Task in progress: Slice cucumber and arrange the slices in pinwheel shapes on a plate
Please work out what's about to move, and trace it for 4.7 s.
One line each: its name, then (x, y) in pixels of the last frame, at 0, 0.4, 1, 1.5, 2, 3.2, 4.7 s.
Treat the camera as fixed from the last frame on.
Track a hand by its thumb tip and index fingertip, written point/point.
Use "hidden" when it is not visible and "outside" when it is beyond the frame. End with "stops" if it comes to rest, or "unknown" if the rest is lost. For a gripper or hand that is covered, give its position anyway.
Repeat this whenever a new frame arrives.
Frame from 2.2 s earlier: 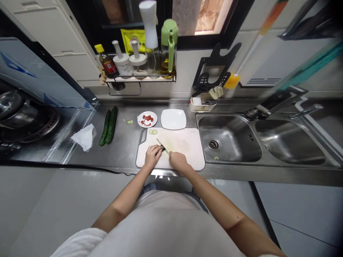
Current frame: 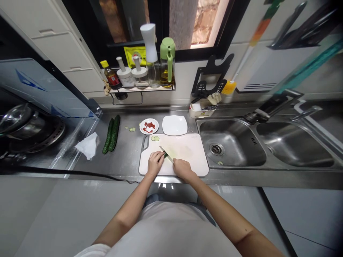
kitchen knife with black handle: (169, 158) (166, 154) (172, 161) (175, 165) (171, 159) (182, 158) (187, 159)
thin cucumber slice: hidden hidden hidden hidden hidden (173, 151) (159, 139)
left hand: (163, 156)/(165, 153) (163, 156)/(165, 153) (163, 156)/(165, 153) (163, 156)/(165, 153) (163, 156)/(165, 153) (169, 148)/(167, 144) (159, 139)/(157, 138)
right hand: (176, 164)/(174, 163) (171, 158)/(169, 158) (179, 168)/(178, 167) (182, 171)/(181, 171) (177, 166)/(176, 165) (185, 162)/(184, 153) (192, 165)/(192, 159)

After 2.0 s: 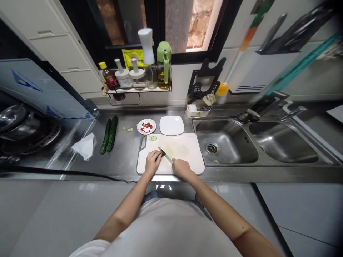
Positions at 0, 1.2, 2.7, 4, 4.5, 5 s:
kitchen knife with black handle: (168, 158) (179, 156) (183, 158) (175, 152) (167, 153) (167, 155)
thin cucumber slice: hidden (170, 149) (156, 139) stops
left hand: (160, 155)/(162, 152) (166, 147)/(165, 143) (156, 138)/(154, 138) (157, 152)/(158, 151) (161, 155)/(163, 153) (161, 155)/(163, 153)
right hand: (174, 164)/(173, 164) (182, 160)/(181, 152) (189, 163)/(188, 158) (179, 158)/(180, 160) (173, 159)/(173, 161) (173, 160)/(173, 162)

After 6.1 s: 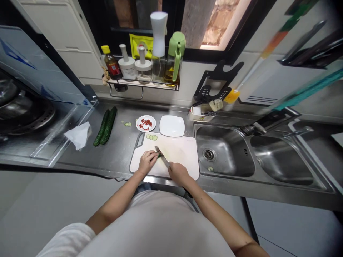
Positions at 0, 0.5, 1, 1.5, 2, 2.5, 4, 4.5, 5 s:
kitchen knife with black handle: (165, 161) (160, 154) (164, 160) (160, 155) (158, 152) (157, 152) (161, 157) (159, 153) (166, 166)
right hand: (171, 168)/(170, 168) (166, 162)/(165, 162) (169, 168)/(168, 168) (165, 162)/(163, 162) (162, 158)/(160, 157) (161, 158)/(160, 157) (165, 164)/(164, 163) (163, 161)/(162, 160) (171, 172)/(170, 172)

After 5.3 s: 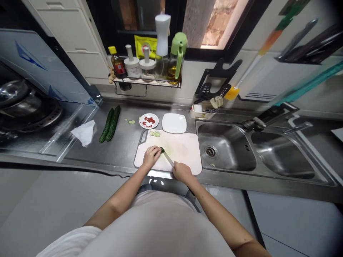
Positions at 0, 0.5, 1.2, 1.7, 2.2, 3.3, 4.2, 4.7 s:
kitchen knife with black handle: (170, 160) (165, 153) (167, 151) (178, 153) (178, 155) (183, 157) stops
thin cucumber slice: hidden hidden hidden (171, 146) (167, 147) (157, 133) (160, 135) (160, 135)
left hand: (160, 151)/(162, 149) (160, 151)/(162, 149) (159, 150)/(161, 148) (151, 144)/(152, 140) (171, 149)/(170, 147) (158, 134)/(158, 132) (159, 136)/(158, 134) (157, 136)/(157, 135)
right hand: (175, 167)/(174, 167) (170, 159)/(169, 159) (172, 157)/(172, 157) (182, 158)/(182, 151) (181, 161)/(180, 152) (189, 163)/(188, 159) (188, 162)/(187, 159) (186, 159)/(186, 158)

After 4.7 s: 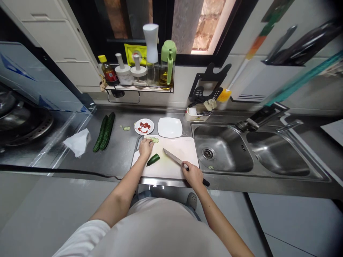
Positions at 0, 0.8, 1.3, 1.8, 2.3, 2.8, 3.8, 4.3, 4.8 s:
kitchen knife with black handle: (178, 161) (176, 161) (173, 158) (164, 160) (165, 161) (168, 166) (162, 157) (165, 162) (160, 156)
left hand: (153, 142)/(153, 141) (156, 161)/(154, 156) (156, 159)/(157, 154) (157, 159)/(159, 156) stops
right hand: (183, 165)/(183, 163) (180, 164)/(180, 162) (177, 165)/(177, 166) (170, 166)/(170, 166) (170, 168)/(170, 168) (174, 174)/(173, 174) (167, 165)/(166, 164) (170, 169)/(169, 169) (165, 163)/(164, 161)

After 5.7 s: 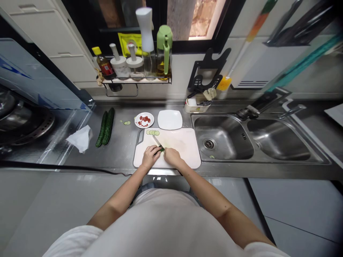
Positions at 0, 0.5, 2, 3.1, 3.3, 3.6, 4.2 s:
kitchen knife with black handle: (162, 147) (166, 154) (169, 156) (167, 154) (166, 152) (165, 152) (178, 154)
right hand: (166, 153)/(164, 151) (171, 160)/(170, 160) (175, 163)/(173, 163) (173, 160)/(172, 161) (172, 159)/(170, 159) (172, 159)/(170, 159) (182, 161)/(183, 161)

